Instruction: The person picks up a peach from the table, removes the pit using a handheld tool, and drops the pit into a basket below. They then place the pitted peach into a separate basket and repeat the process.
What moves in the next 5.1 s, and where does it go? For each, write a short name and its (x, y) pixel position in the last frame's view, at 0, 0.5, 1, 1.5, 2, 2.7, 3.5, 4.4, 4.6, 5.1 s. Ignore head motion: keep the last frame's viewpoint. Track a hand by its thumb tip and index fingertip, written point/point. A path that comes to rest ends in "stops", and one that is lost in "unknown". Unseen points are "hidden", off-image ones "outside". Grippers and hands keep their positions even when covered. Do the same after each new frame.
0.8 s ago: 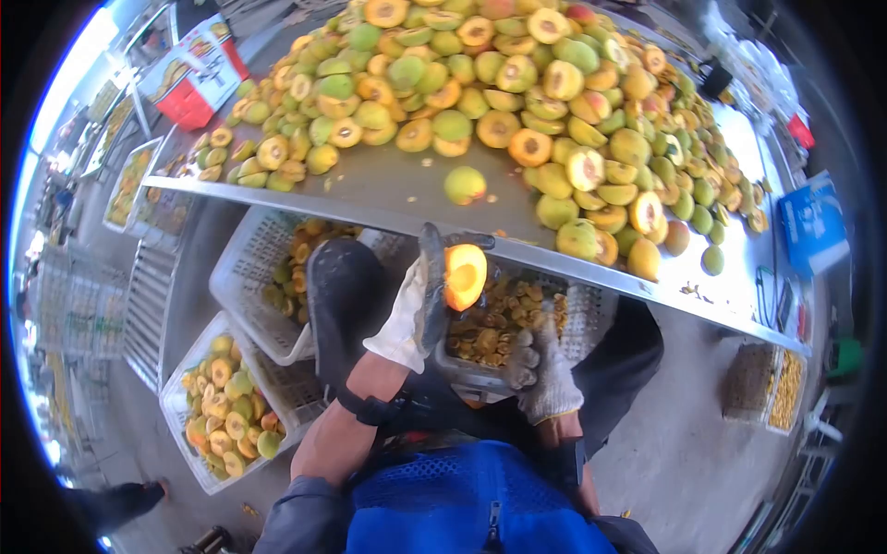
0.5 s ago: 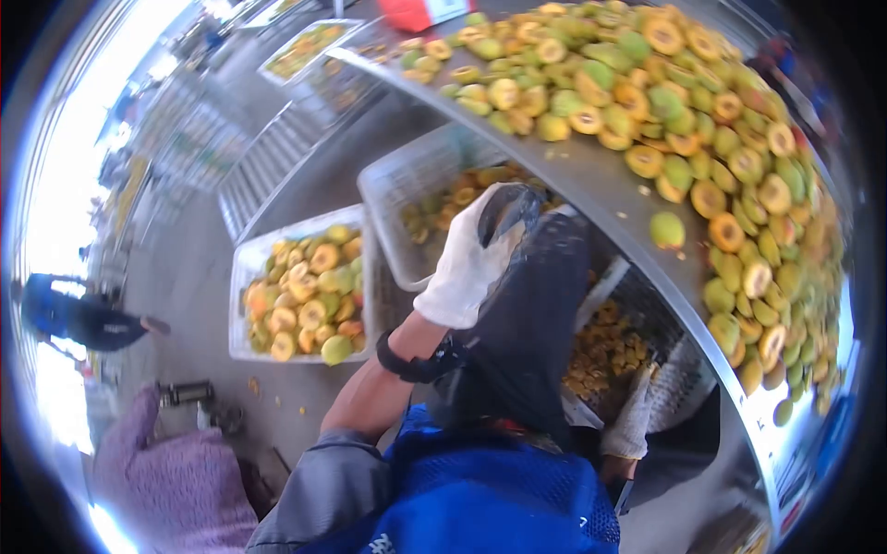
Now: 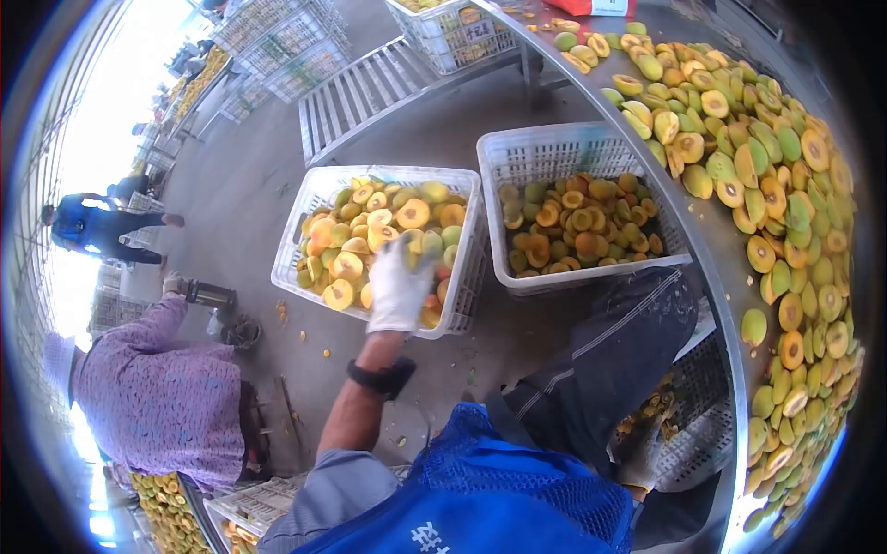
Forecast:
yellow peach half: hidden (424, 252) (710, 377) (710, 385) (705, 407) (715, 426) (690, 316) hidden hidden hidden
yellow peach half: (665, 127) (665, 127) (665, 127) (665, 127) (665, 127) (665, 127) (665, 127) (668, 126) (681, 126) (725, 343)
handheld pitting tool: (682, 430) (675, 414) (699, 401) (693, 405) (695, 425) (698, 436) (700, 434) (672, 423) (675, 424) (719, 386)
left hand: (439, 256)/(413, 236) (439, 251)/(426, 235) (702, 371)/(713, 336) (717, 378)/(715, 364) (720, 395)/(718, 381) (728, 417)/(726, 408) (701, 267)/(706, 275) (676, 143)/(667, 103) (692, 142)/(691, 107) (747, 338)/(751, 321)
right hand: (631, 434)/(658, 412) (656, 419)/(658, 419) (686, 413)/(687, 401) (688, 414)/(683, 402) (690, 433)/(663, 443) (699, 446)/(671, 453) (697, 443)/(674, 447) (672, 423)/(652, 425) (673, 423)/(658, 421) (711, 395)/(711, 389)

